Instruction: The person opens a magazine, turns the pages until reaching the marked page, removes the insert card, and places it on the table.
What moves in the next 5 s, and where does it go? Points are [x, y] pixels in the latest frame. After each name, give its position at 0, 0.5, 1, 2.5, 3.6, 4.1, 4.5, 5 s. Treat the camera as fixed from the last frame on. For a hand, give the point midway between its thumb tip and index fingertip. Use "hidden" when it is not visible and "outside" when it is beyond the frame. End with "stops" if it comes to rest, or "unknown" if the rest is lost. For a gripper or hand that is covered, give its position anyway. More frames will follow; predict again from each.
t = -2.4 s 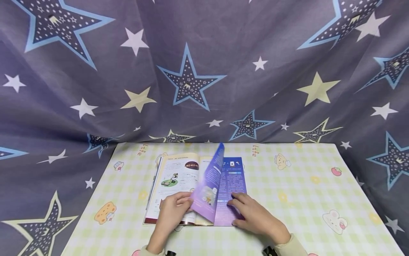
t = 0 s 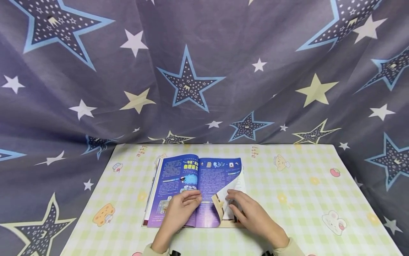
left hand: [196, 194] [208, 197] [169, 201] [178, 195] [181, 197] [150, 204] [143, 206] [142, 203]
right hand: [223, 201] [220, 205] [225, 216] [228, 200] [220, 216] [223, 217] [225, 216] [212, 217]

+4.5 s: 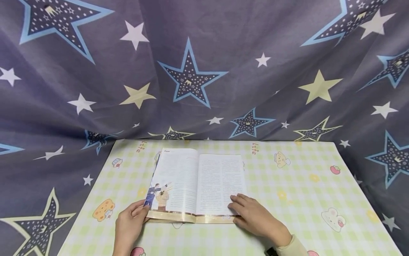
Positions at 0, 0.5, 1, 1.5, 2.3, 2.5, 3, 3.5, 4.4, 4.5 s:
left hand: [143, 201] [142, 199] [145, 199] [150, 196] [199, 189] [202, 186] [189, 190] [150, 198] [145, 195] [146, 195]
right hand: [225, 212] [212, 213] [212, 214] [231, 201] [221, 199] [215, 202] [211, 209] [210, 215] [204, 212] [202, 212]

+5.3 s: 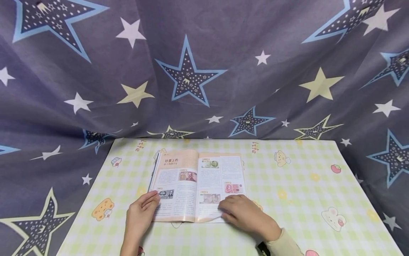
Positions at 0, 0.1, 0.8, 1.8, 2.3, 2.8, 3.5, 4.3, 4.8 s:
left hand: [154, 192] [156, 190] [197, 188] [149, 199] [142, 195] [146, 194] [151, 193] [159, 191] [185, 187]
right hand: [215, 210] [222, 206] [223, 189] [208, 212] [203, 211] [199, 212] [202, 212] [232, 194] [214, 195]

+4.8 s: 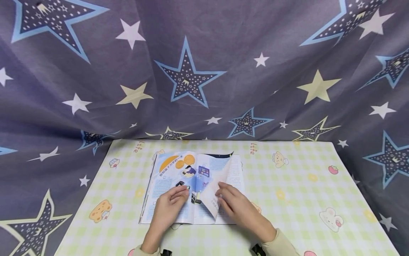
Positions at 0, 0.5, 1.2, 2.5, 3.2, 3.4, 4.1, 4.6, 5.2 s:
left hand: [183, 189] [189, 192] [141, 198] [139, 197] [177, 189] [193, 190] [175, 194] [144, 199] [140, 201]
right hand: [212, 196] [204, 200] [196, 213] [219, 210] [219, 193] [208, 198] [204, 202] [202, 212] [207, 212]

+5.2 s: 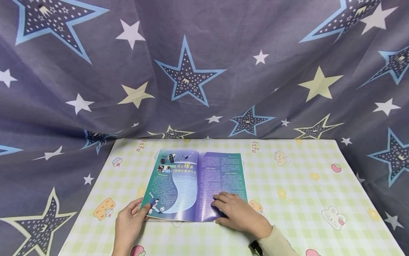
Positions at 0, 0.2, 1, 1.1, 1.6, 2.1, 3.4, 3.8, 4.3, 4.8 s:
left hand: [142, 199] [143, 197] [164, 190] [170, 188] [193, 189] [170, 193] [140, 196] [145, 194] [180, 191] [197, 192]
right hand: [208, 210] [217, 208] [226, 193] [221, 193] [205, 199] [204, 200] [223, 208] [232, 195] [219, 190] [207, 194]

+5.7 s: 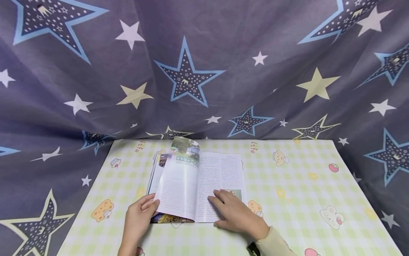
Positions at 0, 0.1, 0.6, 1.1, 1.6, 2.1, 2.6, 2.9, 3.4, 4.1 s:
left hand: [154, 195] [151, 196] [142, 199] [139, 197] [160, 192] [187, 192] [209, 193] [205, 191] [163, 194] [142, 201]
right hand: [206, 208] [206, 209] [208, 210] [222, 205] [229, 187] [224, 187] [220, 188] [219, 189] [212, 196] [203, 211]

